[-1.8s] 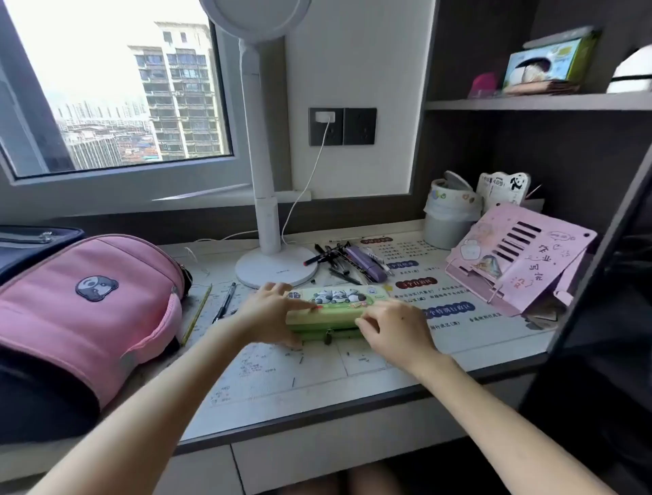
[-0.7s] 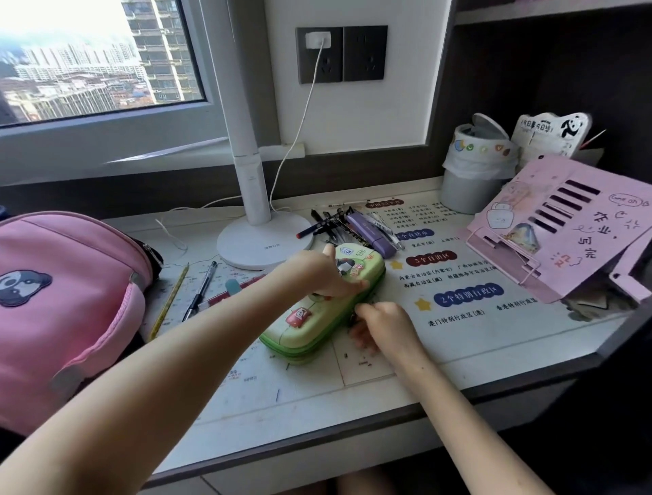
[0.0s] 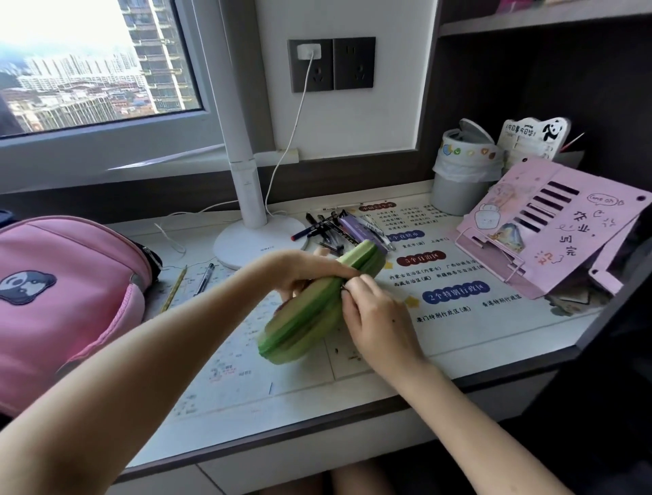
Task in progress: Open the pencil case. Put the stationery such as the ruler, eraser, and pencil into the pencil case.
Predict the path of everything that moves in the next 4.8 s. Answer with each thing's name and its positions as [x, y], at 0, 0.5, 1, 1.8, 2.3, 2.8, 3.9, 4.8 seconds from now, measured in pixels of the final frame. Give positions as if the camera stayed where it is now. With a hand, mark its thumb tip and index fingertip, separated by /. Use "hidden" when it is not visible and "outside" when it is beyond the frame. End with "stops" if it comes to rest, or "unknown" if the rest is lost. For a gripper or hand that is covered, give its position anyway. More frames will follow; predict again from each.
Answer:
green zippered pencil case: [322, 302] [311, 261] [300, 308] [328, 325] [334, 326] [334, 323] [335, 324] [329, 315]
long white refill pack with QR code: hidden hidden hidden hidden hidden [332, 204] [322, 235] [311, 286]
left hand: [363, 280]/[344, 264] [303, 215]/[316, 245] [339, 315]/[339, 236] [337, 281]/[326, 277] [300, 270]/[306, 253] [282, 284]/[289, 270] [285, 283]/[283, 288] [284, 275]/[283, 276]
right hand: [345, 287]/[347, 303] [375, 321]/[362, 321] [390, 311]/[391, 288] [379, 266]/[383, 274] [354, 230]/[359, 236] [350, 215]/[352, 225] [337, 260]/[343, 257] [327, 225]/[320, 229]

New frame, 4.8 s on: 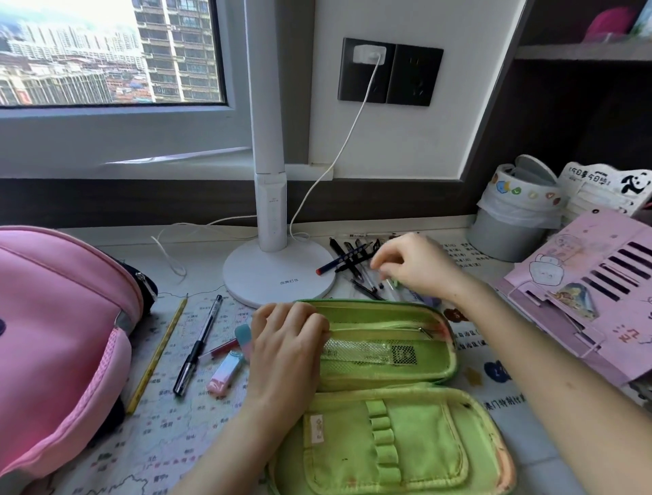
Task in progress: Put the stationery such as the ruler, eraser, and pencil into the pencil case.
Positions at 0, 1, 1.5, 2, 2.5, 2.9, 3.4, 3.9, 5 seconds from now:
translucent white refill packet: hidden hidden hidden hidden hidden [390, 252] [387, 237] [356, 356] hidden
purple stationery case: [410, 277] [410, 277] [410, 277] [410, 277] [410, 277] [410, 277] [410, 277] [400, 269] [360, 335]
left hand: [321, 330]/[321, 332] [318, 343]/[315, 341] [319, 344]/[315, 344] [320, 337]/[316, 340] [320, 338]/[316, 339] [319, 345]/[316, 343] [320, 335]/[315, 336] [325, 329]/[322, 338] [322, 338]/[328, 335]
right hand: [374, 267]/[365, 271] [368, 271]/[365, 268] [352, 333]/[342, 335] [370, 279]/[357, 281] [353, 281]/[358, 273] [379, 269]/[385, 283] [406, 247]/[402, 251] [388, 274]/[386, 277] [378, 337]/[362, 327]

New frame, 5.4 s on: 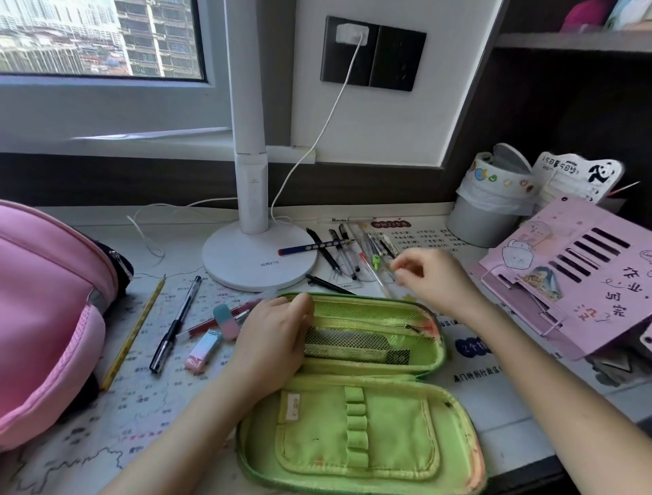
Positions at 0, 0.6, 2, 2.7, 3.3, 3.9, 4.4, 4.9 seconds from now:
green zippered pencil case: [357, 388] [353, 386] [354, 388] [353, 385] [354, 385] [353, 385] [353, 381] [347, 379]
small green and clear lead tube: [376, 259] [376, 259] [346, 293] hidden hidden hidden hidden hidden
left hand: [304, 315]/[303, 321] [313, 306]/[314, 309] [316, 296]/[315, 298] [319, 295]/[318, 301] [317, 295]/[316, 301] [324, 298]/[324, 297] [425, 323]/[390, 319] [399, 312]/[405, 300]
right hand: [393, 272]/[386, 270] [399, 268]/[403, 276] [362, 306]/[360, 300] [413, 263]/[410, 266] [405, 253]/[414, 271] [377, 283]/[375, 291] [414, 311]/[410, 303] [414, 314]/[407, 304]

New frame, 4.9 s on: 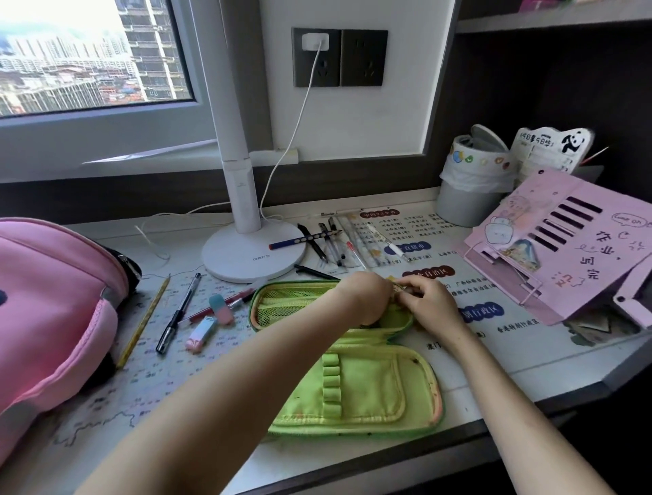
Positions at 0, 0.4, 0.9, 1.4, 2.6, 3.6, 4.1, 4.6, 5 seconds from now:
left hand: [377, 291]/[385, 280] [384, 292]/[387, 283] [338, 271]/[333, 280] [352, 280]/[347, 291] [305, 283]/[307, 285] [318, 294]/[303, 307] [325, 293]/[329, 285] [352, 283]/[345, 280] [345, 278]/[334, 291]
right hand: [394, 293]/[387, 284] [392, 291]/[386, 285] [395, 292]/[388, 280] [394, 292]/[387, 281] [320, 290]/[324, 288] [346, 295]/[339, 290] [354, 275]/[346, 273] [351, 277]/[347, 271] [378, 287]/[371, 273]

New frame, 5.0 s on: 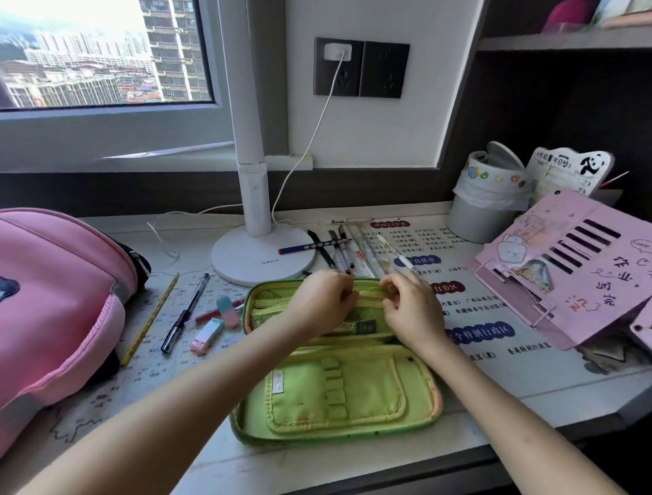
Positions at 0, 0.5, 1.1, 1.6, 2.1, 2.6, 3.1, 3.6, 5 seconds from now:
clear folding ruler: [367, 250] [367, 250] [360, 245] [393, 248] [394, 327] [368, 341] [355, 340] [323, 393] [333, 411]
left hand: [355, 288]/[343, 300] [273, 282]/[251, 291] [303, 317]/[298, 319] [306, 419]/[326, 368] [297, 415]/[313, 371] [294, 414]/[300, 372] [290, 391]/[293, 368] [295, 316]/[294, 323] [298, 315]/[298, 312]
right hand: [387, 299]/[380, 285] [395, 267]/[391, 271] [393, 251]/[385, 252] [427, 273]/[424, 259] [454, 362]/[433, 320] [443, 364]/[438, 348] [428, 363]/[424, 350] [393, 397]/[379, 389] [386, 261]/[382, 265]

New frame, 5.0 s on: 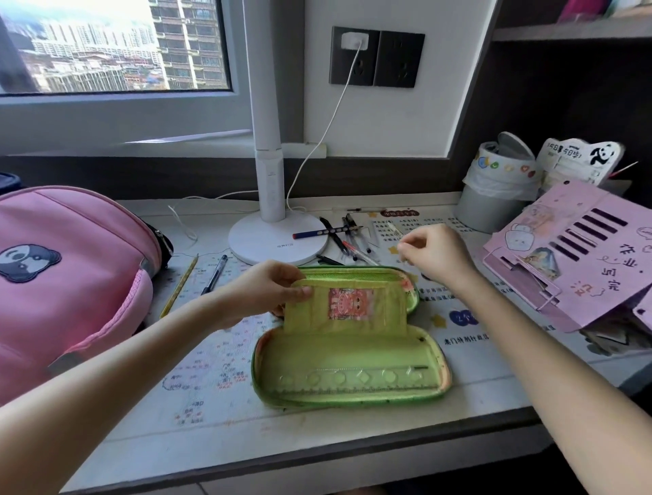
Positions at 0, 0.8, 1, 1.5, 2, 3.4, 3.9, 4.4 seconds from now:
clear triangle set square: hidden [386, 252] [386, 256] [464, 308] [461, 302] [366, 360] stops
clear plastic protractor: hidden hidden hidden hidden hidden [362, 254] [356, 249] [359, 235]
clear gel pen with black cap: [373, 235] [373, 235] [378, 243] [433, 297] stops
left hand: [316, 291]/[314, 290] [318, 284]/[316, 286] [315, 282]/[315, 286] [352, 289]/[341, 280] [339, 296]/[334, 293] [343, 290]/[300, 287] [330, 250]/[325, 259] [363, 256]/[346, 254]
right hand: [399, 244]/[395, 248] [384, 238]/[381, 236] [393, 256]/[388, 251] [457, 318]/[473, 326] [449, 312]/[467, 300] [365, 256]/[376, 260] [357, 263]/[366, 247] [364, 251]/[373, 249]

